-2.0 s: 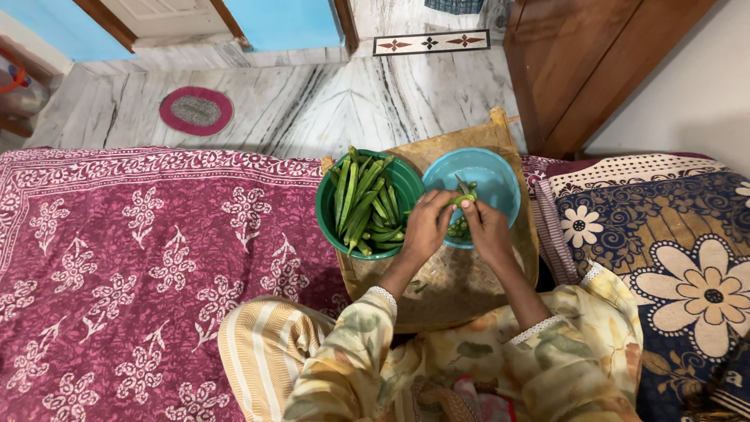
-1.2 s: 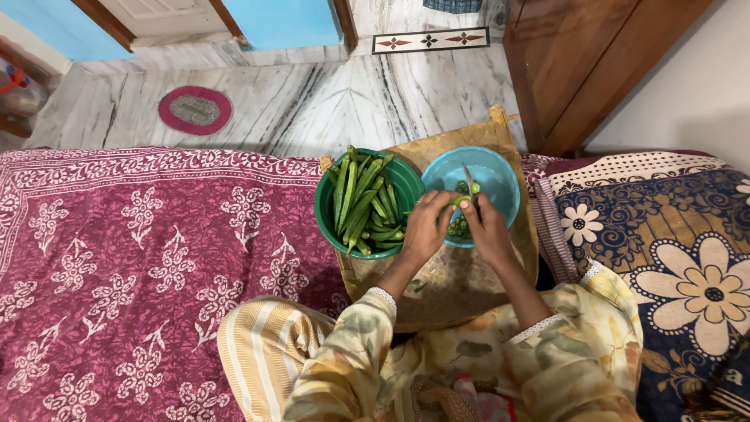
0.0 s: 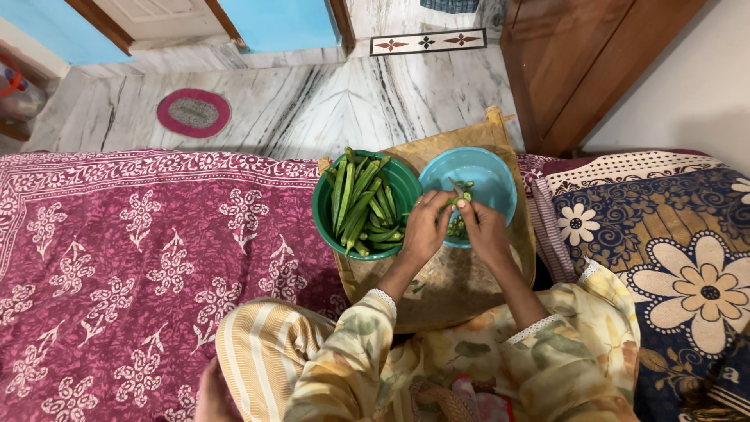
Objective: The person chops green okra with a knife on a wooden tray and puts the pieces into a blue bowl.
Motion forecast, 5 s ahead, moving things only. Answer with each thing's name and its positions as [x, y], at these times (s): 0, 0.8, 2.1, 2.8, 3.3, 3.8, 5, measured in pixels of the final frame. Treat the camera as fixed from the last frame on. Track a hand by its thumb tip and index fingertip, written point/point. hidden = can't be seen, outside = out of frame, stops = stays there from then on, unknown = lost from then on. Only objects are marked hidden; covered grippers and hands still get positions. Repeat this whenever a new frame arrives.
small kitchen knife: [461, 193] [464, 189] [462, 182] [457, 172] [471, 193] [470, 191] [479, 186]
green okra pod: [454, 200] [455, 200] [446, 198] [431, 180] [433, 199] [444, 199] [451, 194]
left hand: [451, 206]/[455, 196] [454, 206]/[459, 196] [441, 206]/[444, 193] [430, 188]/[430, 175] [429, 207]/[429, 197] [443, 205]/[449, 192] [450, 197]/[457, 187]
right hand: [460, 201]/[465, 217] [463, 203]/[459, 207] [461, 194]/[460, 207] [461, 170]/[461, 197] [479, 176]/[465, 203] [464, 194]/[460, 203] [477, 191]/[477, 215]

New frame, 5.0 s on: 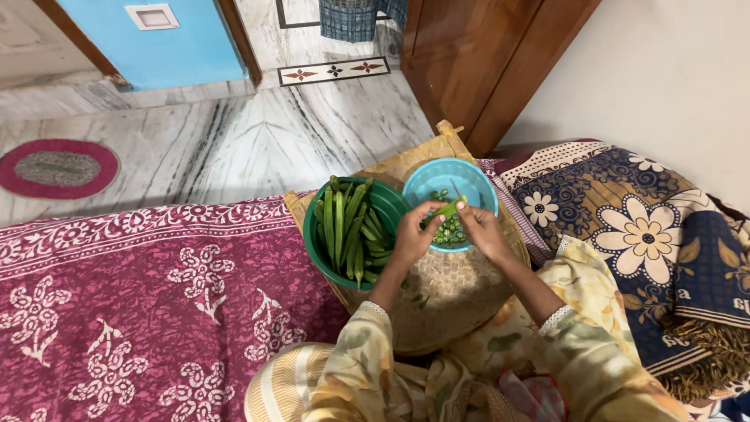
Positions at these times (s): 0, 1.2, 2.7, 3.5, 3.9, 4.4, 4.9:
small kitchen knife: [461, 200] [460, 197] [459, 203] [454, 200] [449, 201] [446, 204] [443, 206]
right hand: [461, 205]/[464, 228] [459, 207]/[454, 221] [457, 212]/[449, 222] [452, 211]/[453, 219] [452, 213]/[448, 222] [447, 216]/[456, 221] [446, 218]/[459, 221]

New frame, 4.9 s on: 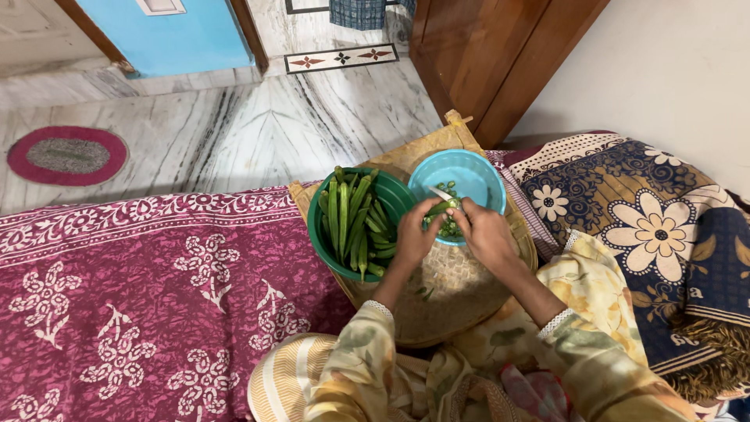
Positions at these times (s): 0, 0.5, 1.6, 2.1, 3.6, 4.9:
small kitchen knife: [449, 199] [462, 193] [453, 198] [464, 195] [456, 192] [457, 192]
left hand: [445, 216]/[441, 200] [438, 212]/[437, 198] [442, 214]/[447, 198] [444, 213]/[445, 201] [429, 211]/[432, 201] [431, 216]/[435, 206]
right hand: [451, 211]/[464, 215] [457, 205]/[462, 217] [454, 206]/[456, 214] [457, 203]/[454, 215] [458, 196]/[465, 224] [457, 203]/[459, 224]

